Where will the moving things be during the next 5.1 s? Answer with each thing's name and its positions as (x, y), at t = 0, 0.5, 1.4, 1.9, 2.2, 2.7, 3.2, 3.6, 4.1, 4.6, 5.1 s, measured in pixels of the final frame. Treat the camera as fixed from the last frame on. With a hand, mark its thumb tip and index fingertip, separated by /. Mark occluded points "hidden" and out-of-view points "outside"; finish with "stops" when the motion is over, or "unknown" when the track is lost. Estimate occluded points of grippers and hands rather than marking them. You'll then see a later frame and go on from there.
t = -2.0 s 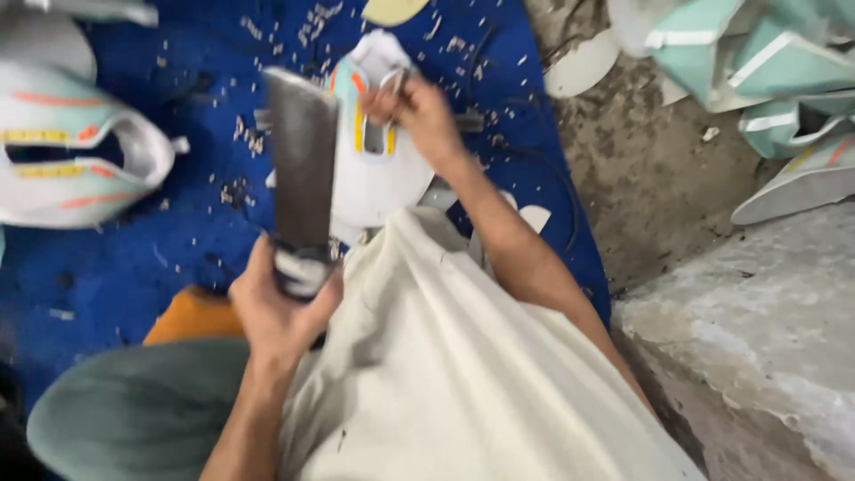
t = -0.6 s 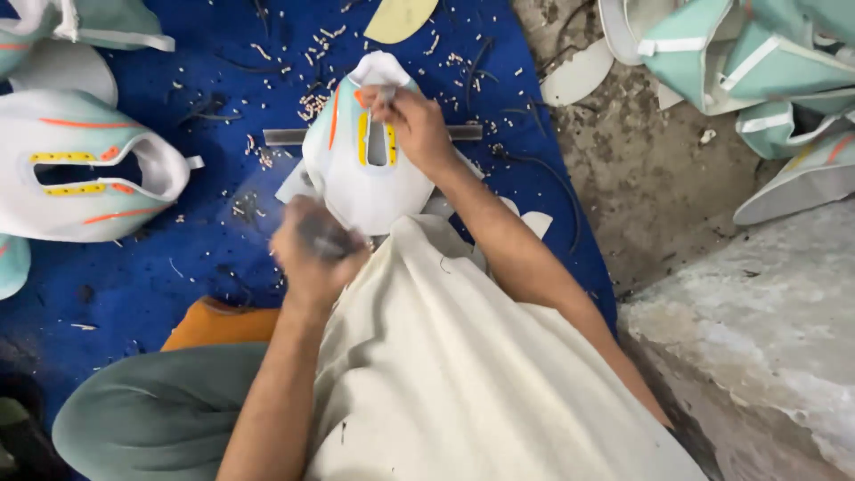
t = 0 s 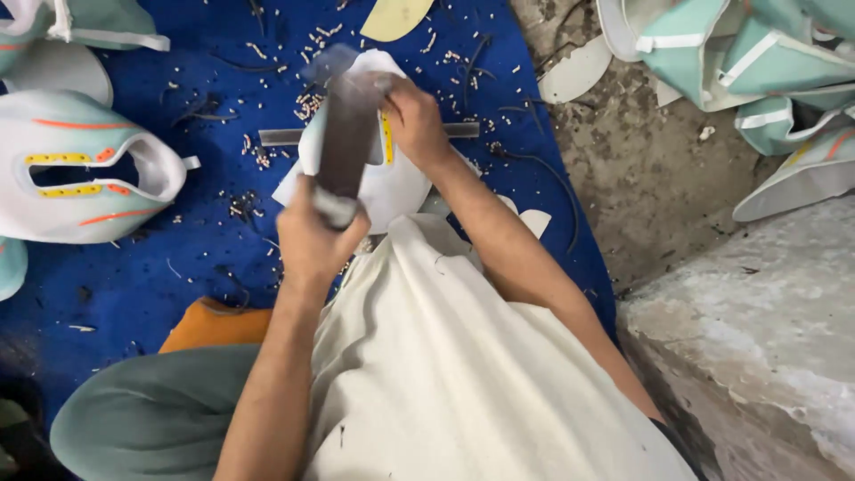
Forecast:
flat metal bar with wrapped handle: (345, 147) (216, 285) (317, 218) (271, 246) (209, 206) (212, 178) (228, 158) (306, 159) (308, 150) (305, 292) (396, 231)
metal hole punch: (387, 87) (397, 71) (342, 161) (338, 144) (354, 91) (360, 80) (365, 58) (368, 56) (427, 97) (478, 132) (498, 149)
white and mint shoe upper: (381, 160) (381, 160) (381, 160) (381, 160) (381, 160) (381, 160) (381, 160) (381, 160) (381, 160) (381, 160) outside
left hand: (366, 209)/(331, 202) (360, 219)/(309, 201) (340, 266)/(308, 255) (320, 257)/(295, 245) (310, 283)/(261, 272) (326, 249)/(272, 243) (322, 245)/(260, 233) (335, 229)/(303, 221) (325, 224)/(292, 216) (323, 298)/(282, 283) outside
right hand: (378, 92)/(379, 86) (387, 72)/(386, 74) (350, 166)/(343, 157) (340, 143)/(337, 141) (341, 97)/(342, 101) (347, 81)/(345, 84) (355, 57)/(353, 63) (349, 70)/(346, 68) (336, 104)/(333, 92) (484, 121)/(471, 127) (494, 148)/(485, 140)

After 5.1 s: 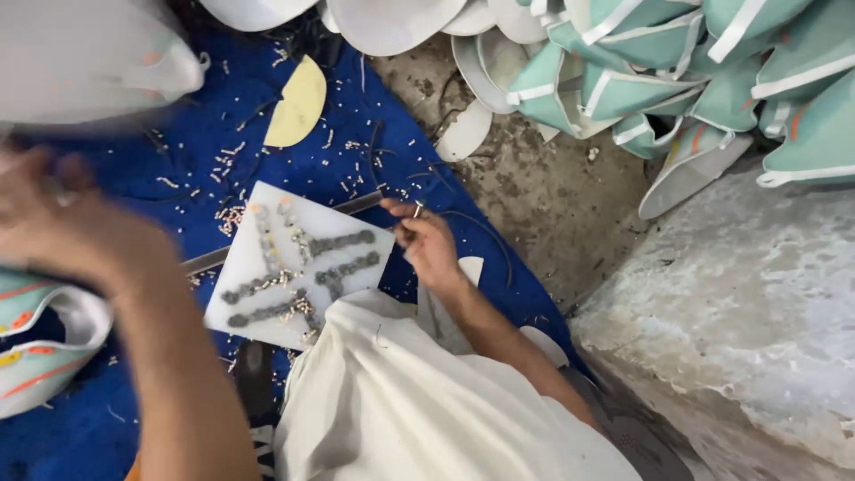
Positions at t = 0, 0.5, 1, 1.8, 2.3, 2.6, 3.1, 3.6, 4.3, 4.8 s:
flat metal bar with wrapped handle: (255, 401) (255, 401) (255, 401) (255, 401) (255, 401) (255, 401) (255, 401) (255, 401) (255, 401) (192, 435)
metal hole punch: (415, 214) hidden hidden hidden (342, 277) hidden hidden hidden (383, 220) (297, 211)
white and mint shoe upper: (94, 60) (117, 50) (117, 50) hidden hidden hidden hidden hidden hidden hidden
white and mint shoe upper: hidden hidden (554, 234) (350, 189) (209, 368) (202, 277) (243, 258) (260, 268) (280, 253) (280, 253)
white and mint shoe upper: hidden hidden (452, 107) (347, 151) stops
white and mint shoe upper: hidden hidden (646, 184) (485, 229) stops
left hand: (56, 162)/(29, 148) (213, 360)/(209, 345) (286, 364)/(277, 345) (296, 368)/(283, 343) (197, 342)/(103, 323) (178, 260)/(166, 238) (255, 329)/(276, 293) (277, 340)/(276, 312) (242, 268)/(218, 261) (285, 443)/(236, 404)
right hand: (412, 214)/(402, 209) (604, 46)/(625, 15) (573, 192)/(582, 182) (423, 206)/(408, 164) (302, 274)/(306, 258) (299, 226)/(297, 206) (348, 251)/(300, 237) (361, 256)/(330, 241) (380, 213)/(370, 197) (294, 226)/(292, 219)

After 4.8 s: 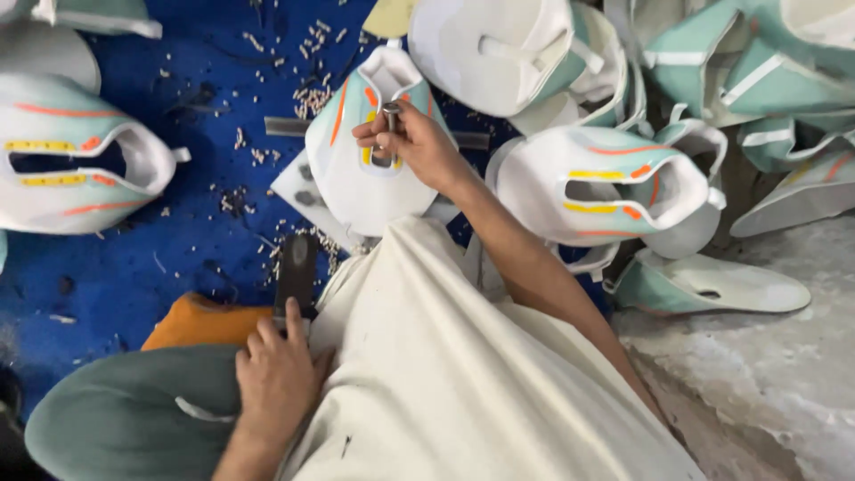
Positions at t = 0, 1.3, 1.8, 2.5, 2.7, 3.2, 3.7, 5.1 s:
flat metal bar with wrapped handle: (294, 301) (327, 265) (61, 341) (269, 249) outside (173, 347) (290, 188) (247, 198)
metal hole punch: (391, 118) (394, 151) (394, 154) (400, 126) (389, 132) (400, 100) (415, 81) (413, 76)
left hand: (322, 341)/(286, 291) (352, 311)/(306, 261) (278, 394)/(166, 322) (333, 331)/(276, 300) (351, 336)/(301, 294) (344, 293)/(279, 273) (350, 263)/(306, 250) (347, 264)/(291, 250)
right hand: (385, 133)/(384, 124) (385, 166)/(372, 147) (386, 164)/(373, 149) (388, 126)/(386, 132) (385, 137)/(383, 139) (391, 99)/(387, 105) (403, 74)/(398, 84) (406, 67)/(399, 76)

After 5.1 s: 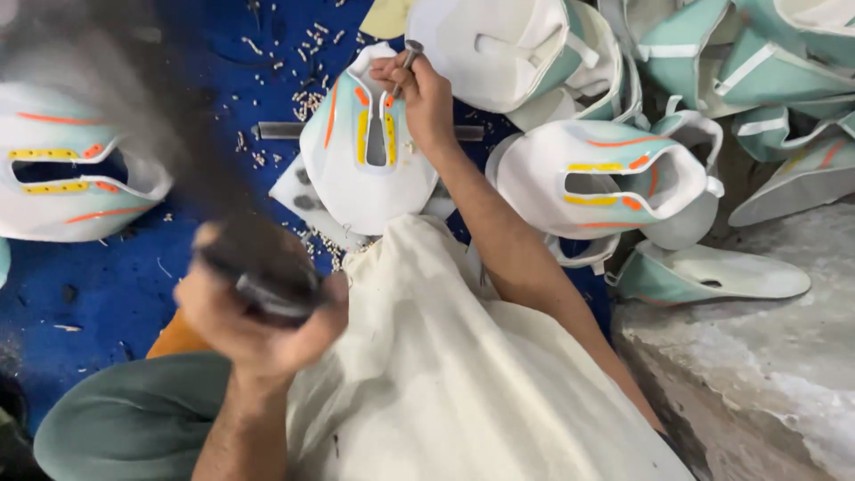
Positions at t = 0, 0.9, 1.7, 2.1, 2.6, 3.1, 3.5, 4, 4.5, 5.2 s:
flat metal bar with wrapped handle: (200, 174) (150, 461) (213, 377) (178, 206) (261, 163) (282, 163) (321, 157) (170, 406) (291, 307) (290, 371)
metal hole punch: (403, 69) (354, 120) (353, 125) (360, 87) (368, 75) (373, 55) (363, 61) (350, 68) (473, 82) (500, 112)
white and mint shoe upper: (492, 48) (492, 48) (492, 48) (492, 48) (492, 48) (492, 48) (492, 48) (492, 48) (492, 48) (505, 31)
left hand: (338, 258)/(280, 245) (309, 370)/(230, 362) (334, 279)/(290, 267) (309, 287)/(258, 283) (325, 259)/(279, 248) (329, 249)/(293, 243) (332, 225)/(305, 224) (328, 265)/(270, 242) (309, 351)/(261, 333) (34, 26)/outside
right hand: (396, 61)/(390, 70) (343, 131)/(341, 136) (345, 130)/(342, 134) (353, 83)/(348, 90) (357, 74)/(351, 79) (362, 54)/(354, 65) (346, 98)/(335, 82) (343, 80)/(340, 73) (480, 77)/(466, 69) (512, 110)/(492, 85)

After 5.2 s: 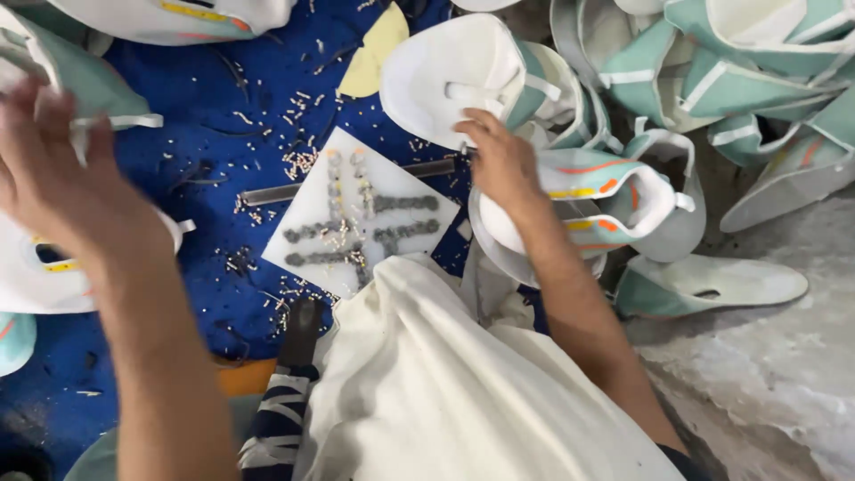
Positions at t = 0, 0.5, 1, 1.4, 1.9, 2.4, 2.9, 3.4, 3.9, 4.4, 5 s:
flat metal bar with wrapped handle: (291, 374) (291, 374) (291, 374) (291, 374) (268, 379) (254, 381) (69, 430) (100, 358) (254, 294) (266, 273) (267, 264)
metal hole punch: (469, 150) (445, 179) (423, 206) (407, 226) (357, 168) (355, 178) (356, 206) (359, 160) (368, 162) hidden hidden
white and mint shoe upper: (461, 80) (295, 227) (316, 99) (337, 200) (327, 207) stops
left hand: (48, 128)/(45, 105) (266, 235)/(268, 224) (271, 146)/(290, 113) (323, 274)/(348, 244) (310, 394)/(281, 349) (299, 384)/(257, 341) (328, 356)/(268, 321) (313, 350)/(268, 346) (341, 311)/(305, 302) (348, 295)/(318, 288) (344, 289)/(316, 276)
right hand: (480, 146)/(457, 127) (370, 310)/(356, 298) (379, 110)/(358, 78) (420, 226)/(387, 194) (356, 179)/(351, 173) (350, 187)/(347, 189) (350, 213)/(332, 197) (352, 162)/(352, 166) (363, 159)/(356, 158) (354, 180)/(354, 176) (352, 162)/(347, 158)

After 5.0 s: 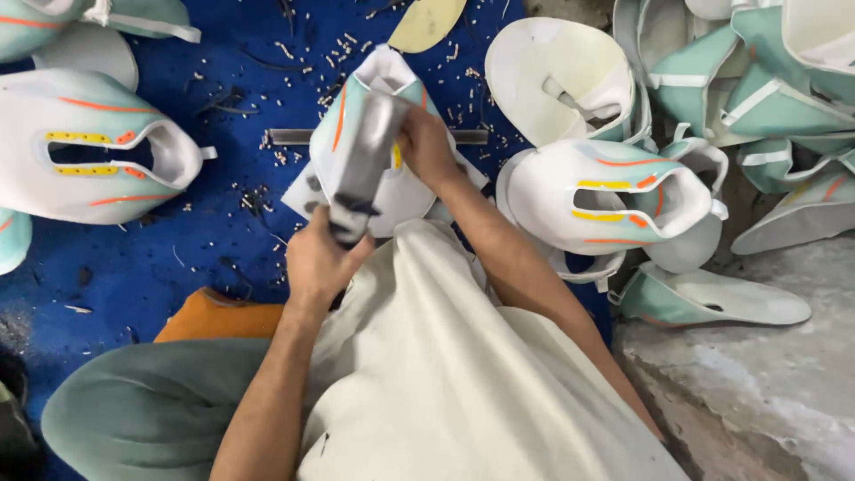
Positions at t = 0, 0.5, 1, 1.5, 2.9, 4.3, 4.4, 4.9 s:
flat metal bar with wrapped handle: (365, 171) hidden hidden (331, 187) (315, 200) hidden (332, 175) (182, 392)
metal hole punch: hidden (399, 82) (412, 70) (453, 65) (372, 117) (372, 69) (362, 103) (377, 60)
left hand: (367, 240)/(340, 222) (361, 253)/(309, 232) (350, 257)/(293, 246) (347, 253)/(314, 239) (342, 254)/(314, 239) (341, 249)/(281, 228) (346, 221)/(311, 205) (326, 255)/(264, 240)
right hand: (391, 111)/(385, 106) (385, 89)/(382, 86) (401, 61)/(394, 68) (444, 53)/(427, 58) (359, 118)/(356, 117) (361, 81)/(361, 85) (353, 95)/(354, 89) (365, 69)/(362, 68)

